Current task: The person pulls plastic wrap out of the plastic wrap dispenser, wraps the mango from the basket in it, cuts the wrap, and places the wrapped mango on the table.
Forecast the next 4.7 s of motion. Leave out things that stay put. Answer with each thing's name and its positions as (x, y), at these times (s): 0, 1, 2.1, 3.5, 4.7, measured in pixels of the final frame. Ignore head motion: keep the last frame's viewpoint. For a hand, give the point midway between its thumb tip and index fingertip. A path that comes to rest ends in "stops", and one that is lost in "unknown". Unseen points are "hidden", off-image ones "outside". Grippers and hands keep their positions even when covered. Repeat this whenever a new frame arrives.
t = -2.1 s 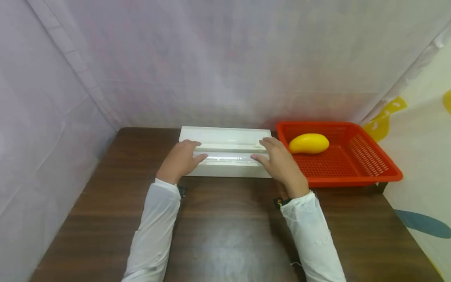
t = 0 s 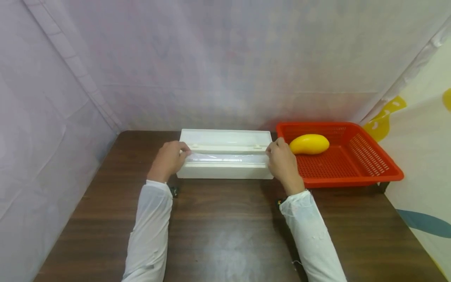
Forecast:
clear plastic wrap sheet: (228, 156) (228, 152) (227, 151) (227, 149) (226, 145)
left hand: (188, 151) (188, 149) (185, 147) (184, 141) (180, 136)
right hand: (266, 152) (265, 147) (266, 147) (268, 142) (271, 140)

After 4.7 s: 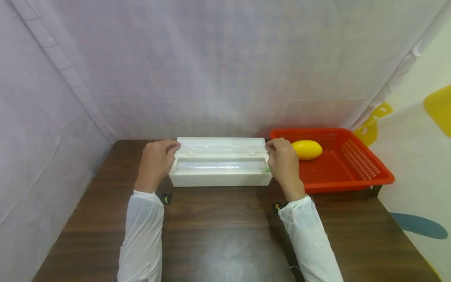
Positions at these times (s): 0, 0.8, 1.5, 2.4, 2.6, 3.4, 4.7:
left hand: (177, 145) (175, 142) (172, 141) (171, 137) (171, 137) (169, 134) (166, 132)
right hand: (265, 147) (267, 144) (269, 142) (272, 140) (271, 140) (273, 137) (278, 136)

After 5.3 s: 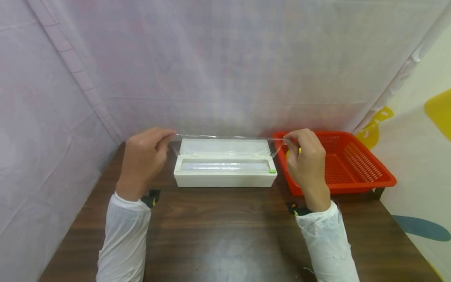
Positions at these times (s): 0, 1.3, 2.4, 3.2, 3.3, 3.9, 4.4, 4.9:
clear plastic wrap sheet: (228, 147) (227, 155) (226, 209) (225, 211) stops
left hand: (171, 134) (166, 147) (171, 241) (177, 249) (176, 248) (180, 250) (179, 251) (190, 226)
right hand: (284, 138) (292, 147) (282, 237) (274, 244) (272, 246) (268, 242) (268, 246) (269, 237)

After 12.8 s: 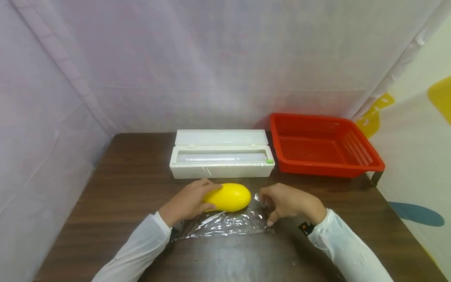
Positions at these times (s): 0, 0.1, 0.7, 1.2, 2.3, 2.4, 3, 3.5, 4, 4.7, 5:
clear plastic wrap sheet: (223, 216) (223, 216) (223, 216) (221, 215) (215, 214) (215, 214) (214, 214) (214, 214) (211, 213) (210, 207) (214, 206)
left hand: (218, 195) (218, 196) (217, 195) (217, 194) (217, 195) (217, 195) (218, 195) (218, 194) (192, 211) (182, 234) (193, 222)
right hand: (261, 213) (264, 218) (265, 222) (259, 207) (231, 187) stops

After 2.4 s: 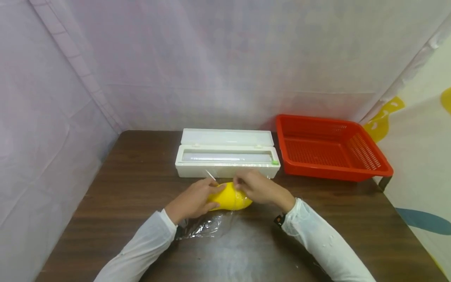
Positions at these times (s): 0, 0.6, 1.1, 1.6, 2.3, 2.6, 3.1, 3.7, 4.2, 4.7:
clear plastic wrap sheet: (218, 213) (218, 214) (218, 214) (215, 212) (214, 207) (218, 206) (225, 203) stops
left hand: (221, 195) (222, 195) (222, 194) (196, 209) (186, 232) (197, 221) (219, 192) (221, 189) (222, 192) (220, 217)

